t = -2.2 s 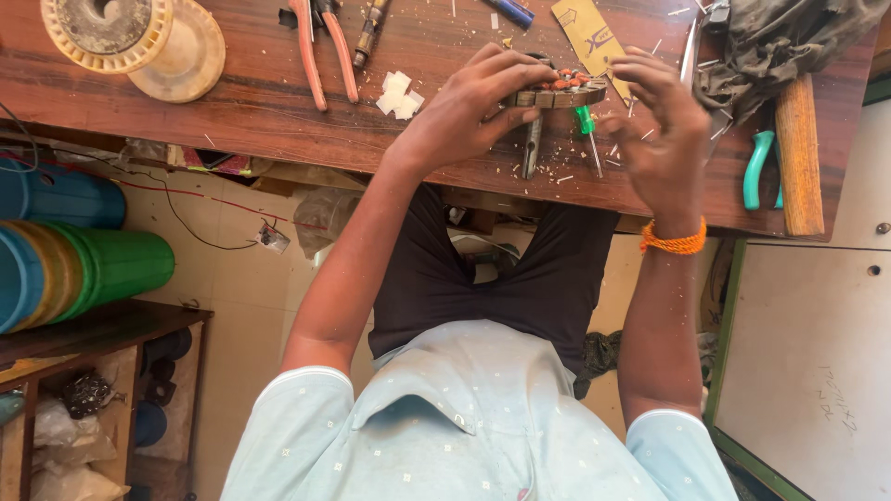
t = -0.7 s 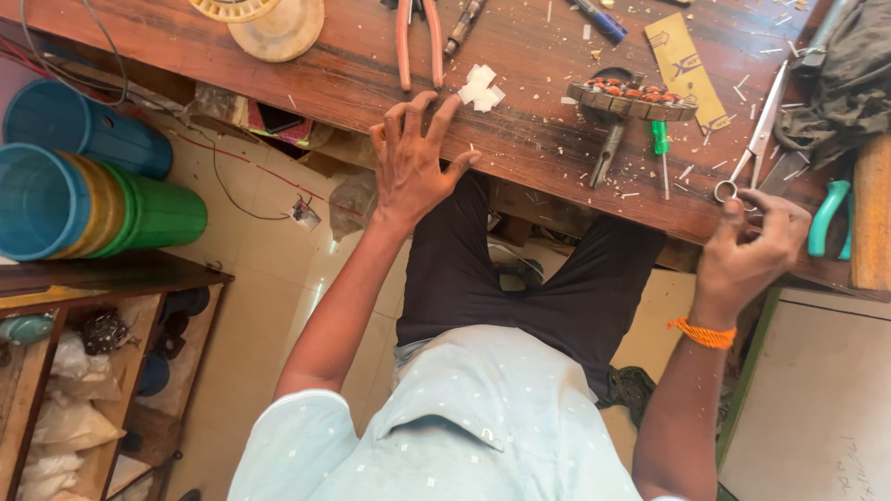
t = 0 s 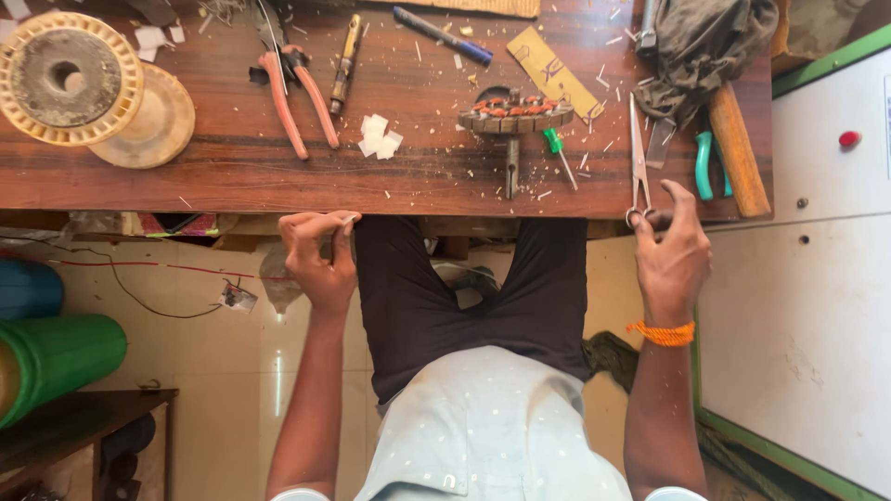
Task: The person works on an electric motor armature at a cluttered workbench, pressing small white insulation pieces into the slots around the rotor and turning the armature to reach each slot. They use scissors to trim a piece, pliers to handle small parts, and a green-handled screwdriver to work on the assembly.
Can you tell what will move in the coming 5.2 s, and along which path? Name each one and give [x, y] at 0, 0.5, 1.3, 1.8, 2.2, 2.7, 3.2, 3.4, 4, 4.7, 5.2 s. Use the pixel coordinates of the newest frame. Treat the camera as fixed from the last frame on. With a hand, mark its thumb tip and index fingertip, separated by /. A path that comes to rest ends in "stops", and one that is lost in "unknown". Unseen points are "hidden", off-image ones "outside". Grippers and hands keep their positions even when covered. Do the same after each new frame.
steel scissors: [639, 164] [596, 276] [525, 285] [539, 268] [526, 278] [531, 282] [668, 188] [646, 130] [635, 107] stops
small white insulation piece: [352, 217] [474, 232] [509, 252] [496, 244] [515, 252] [520, 254] [519, 253] [499, 250] [524, 263] [532, 232] [560, 232]
left hand: [351, 215]/[339, 214] [466, 242]/[465, 221] [505, 247]/[506, 247] [490, 247]/[484, 243] [508, 251]/[507, 240] [515, 245]/[512, 245] [507, 248]/[507, 247] [490, 253]/[490, 250] [514, 258]/[515, 253] [523, 229]/[521, 223] [550, 237]/[554, 218]
right hand: [636, 218]/[670, 182] [554, 330]/[555, 302] [534, 353]/[515, 322] [525, 350]/[513, 309] [522, 367]/[502, 318] [532, 367]/[513, 325] [658, 255]/[654, 224] [672, 170]/[681, 150] [527, 258]/[532, 249] [534, 225]/[538, 223] [569, 225]/[578, 217]

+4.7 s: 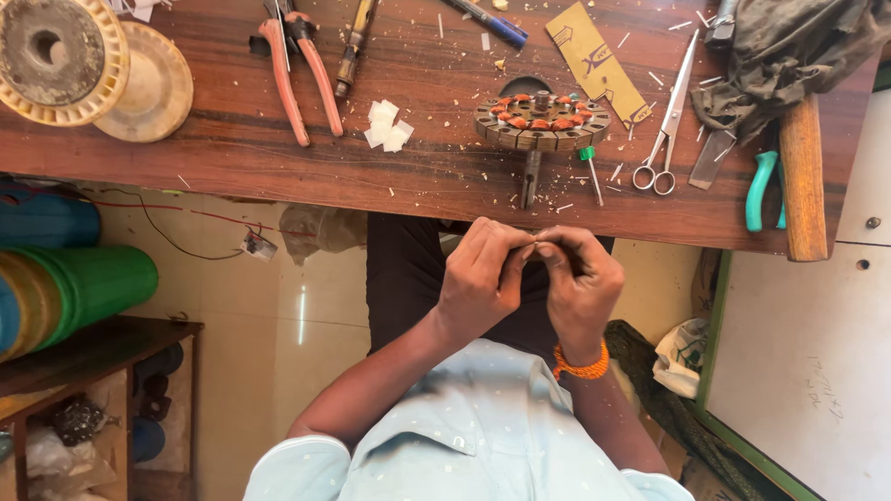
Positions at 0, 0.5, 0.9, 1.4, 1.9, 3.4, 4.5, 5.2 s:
motor armature with copper windings and shaft: [542, 124] [542, 124] [542, 124] [542, 124] [542, 124] [542, 124] [557, 103] [559, 102]
small white insulation piece: [537, 246] [567, 250] [536, 253] [532, 276] [539, 282] [578, 260] [587, 101] [577, 120]
left hand: [527, 244]/[524, 240] [554, 257]/[560, 241] [529, 252]/[531, 240] [527, 275]/[525, 269] [529, 285]/[530, 271] [559, 260]/[572, 231] [544, 114]/[564, 65] [553, 119]/[580, 77]
right hand: [542, 237]/[546, 234] [579, 242]/[591, 232] [539, 248]/[549, 245] [538, 272]/[547, 268] [537, 276]/[554, 272] [593, 260]/[586, 260] [602, 106]/[612, 99] [591, 113]/[594, 112]

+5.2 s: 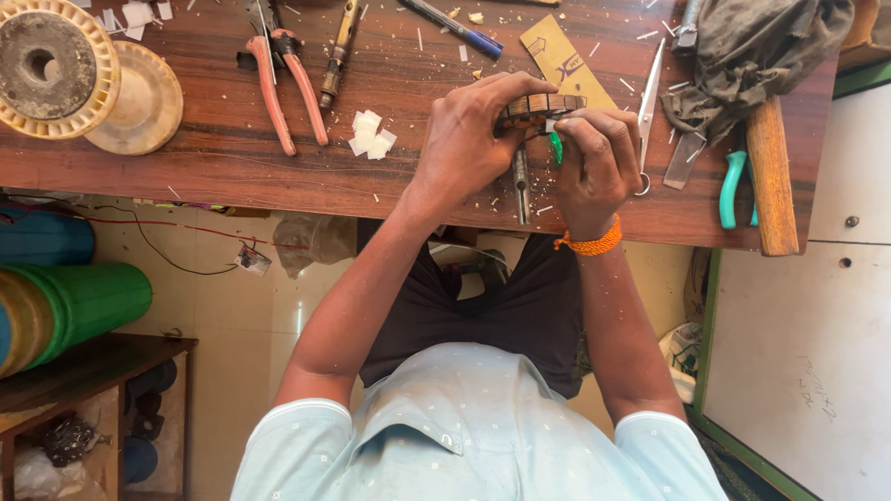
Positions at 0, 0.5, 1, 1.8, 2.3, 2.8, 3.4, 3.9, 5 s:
motor armature with copper windings and shaft: [532, 109] [525, 105] [524, 106] [535, 109] [540, 109] [541, 101] [548, 99] [538, 100] [524, 156]
left hand: [528, 125]/[551, 84] [532, 115]/[552, 77] [529, 125]/[556, 81] [530, 131]/[543, 99] [536, 131]/[541, 112] [532, 122]/[536, 101] [526, 119]/[531, 101] [533, 115]/[525, 103] [529, 177]/[510, 138]
right hand: [563, 119]/[565, 117] [556, 112]/[560, 104] [556, 119]/[562, 108] [566, 124]/[565, 123] [573, 125]/[568, 125] [564, 124]/[558, 115] [569, 140]/[560, 115] [561, 114]/[558, 104] [535, 176]/[544, 118]

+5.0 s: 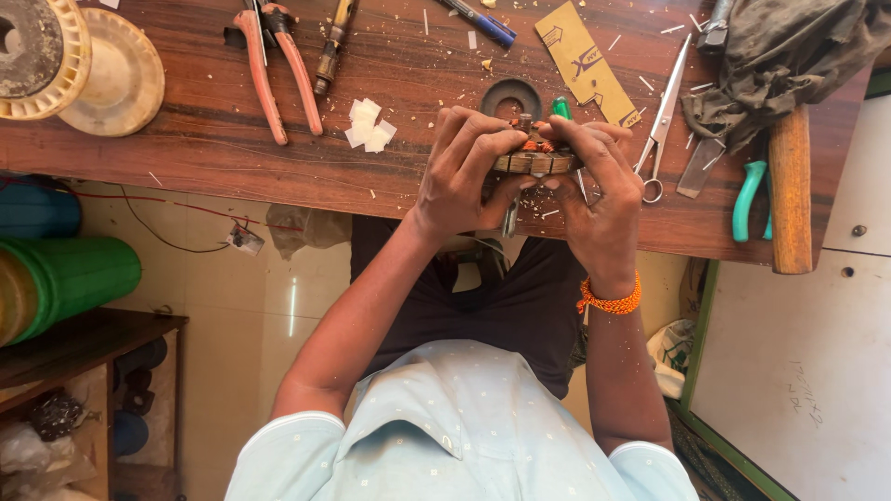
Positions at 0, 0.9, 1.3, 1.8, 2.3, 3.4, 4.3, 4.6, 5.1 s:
motor armature with copper windings and shaft: [532, 157] [515, 162] [513, 161] [514, 158] [516, 154] [515, 152] [520, 165] stops
green-handled screwdriver: [565, 122] [565, 122] [565, 122] [565, 122] [565, 122] [565, 122] [565, 122] [565, 122] [699, 202]
left hand: [536, 178]/[518, 137] [519, 204]/[502, 162] [513, 195]/[502, 165] [517, 194]/[505, 164] [518, 189]/[505, 163] [503, 178]/[539, 141] [502, 181]/[518, 161] [510, 198]/[513, 162] [512, 196]/[514, 166]
right hand: [543, 178]/[556, 117] [542, 195]/[550, 136] [540, 188]/[538, 151] [542, 182]/[542, 152] [543, 178]/[540, 150] [537, 176]/[543, 137] [569, 169]/[557, 140] [560, 145]/[578, 92] [693, 193]/[733, 168]

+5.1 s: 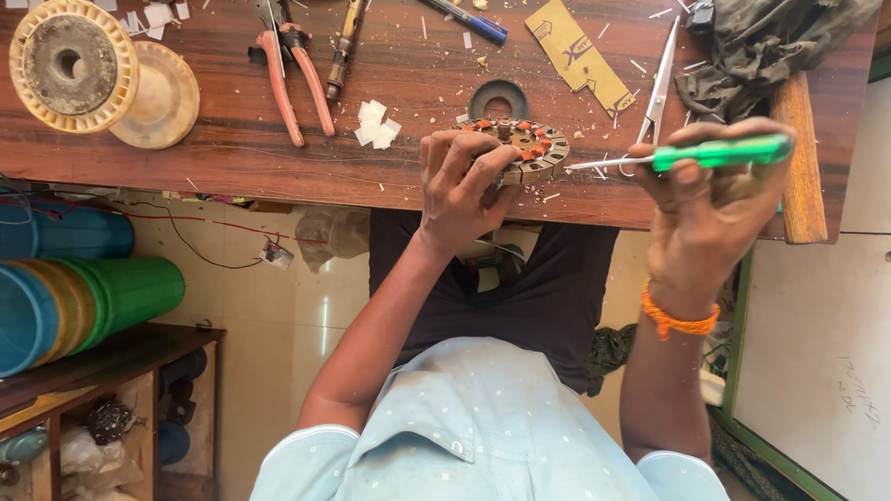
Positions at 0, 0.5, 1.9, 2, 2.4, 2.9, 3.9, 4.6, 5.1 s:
motor armature with copper windings and shaft: [518, 146] [517, 146] [524, 127] [518, 113] [529, 127] stops
green-handled screwdriver: [682, 159] [605, 185] [722, 173] [753, 184] [648, 175] [614, 185] [608, 180] [615, 168] [612, 172]
left hand: [517, 184]/[513, 151] [518, 183]/[516, 148] [511, 137]/[527, 106] [510, 126]/[521, 95] [513, 149]/[539, 105] [527, 152]/[549, 103] [525, 154]/[549, 114] stops
right hand: [686, 158]/[728, 134] [594, 180]/[656, 177] [736, 162]/[765, 153] [774, 174]/[803, 169] [654, 169]/[685, 164] [593, 178]/[634, 176] [582, 168]/[599, 158] [586, 158]/[600, 145] [586, 165]/[602, 152]

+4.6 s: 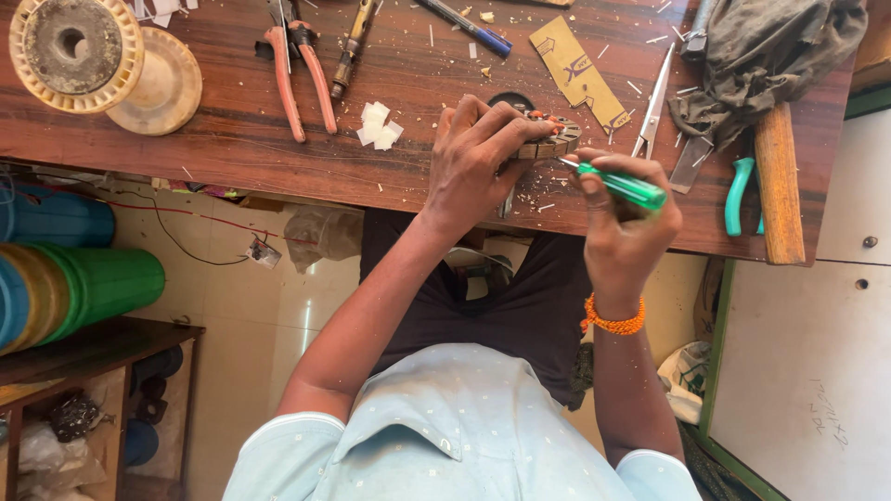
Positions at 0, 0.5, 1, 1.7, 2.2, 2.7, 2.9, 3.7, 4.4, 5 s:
green-handled screwdriver: [610, 182] [607, 188] [593, 203] [700, 216] [651, 208] [609, 174] [600, 169] [589, 183] [595, 180] [622, 92]
left hand: [531, 162]/[550, 123] [527, 165]/[553, 126] [534, 162]/[553, 126] [506, 134]/[515, 112] [510, 132]/[536, 102] [524, 148]/[545, 104] [521, 141]/[551, 103] [527, 134]/[558, 109] [540, 135]/[566, 105] [515, 146]/[535, 101]
right hand: [582, 172]/[595, 160] [582, 179]/[597, 167] [569, 192]/[585, 182] [704, 212]/[711, 197] [655, 204]/[661, 193] [591, 168]/[607, 156] [579, 163]/[592, 148] [571, 179]/[588, 163] [574, 175]/[592, 159] [654, 95]/[659, 79]

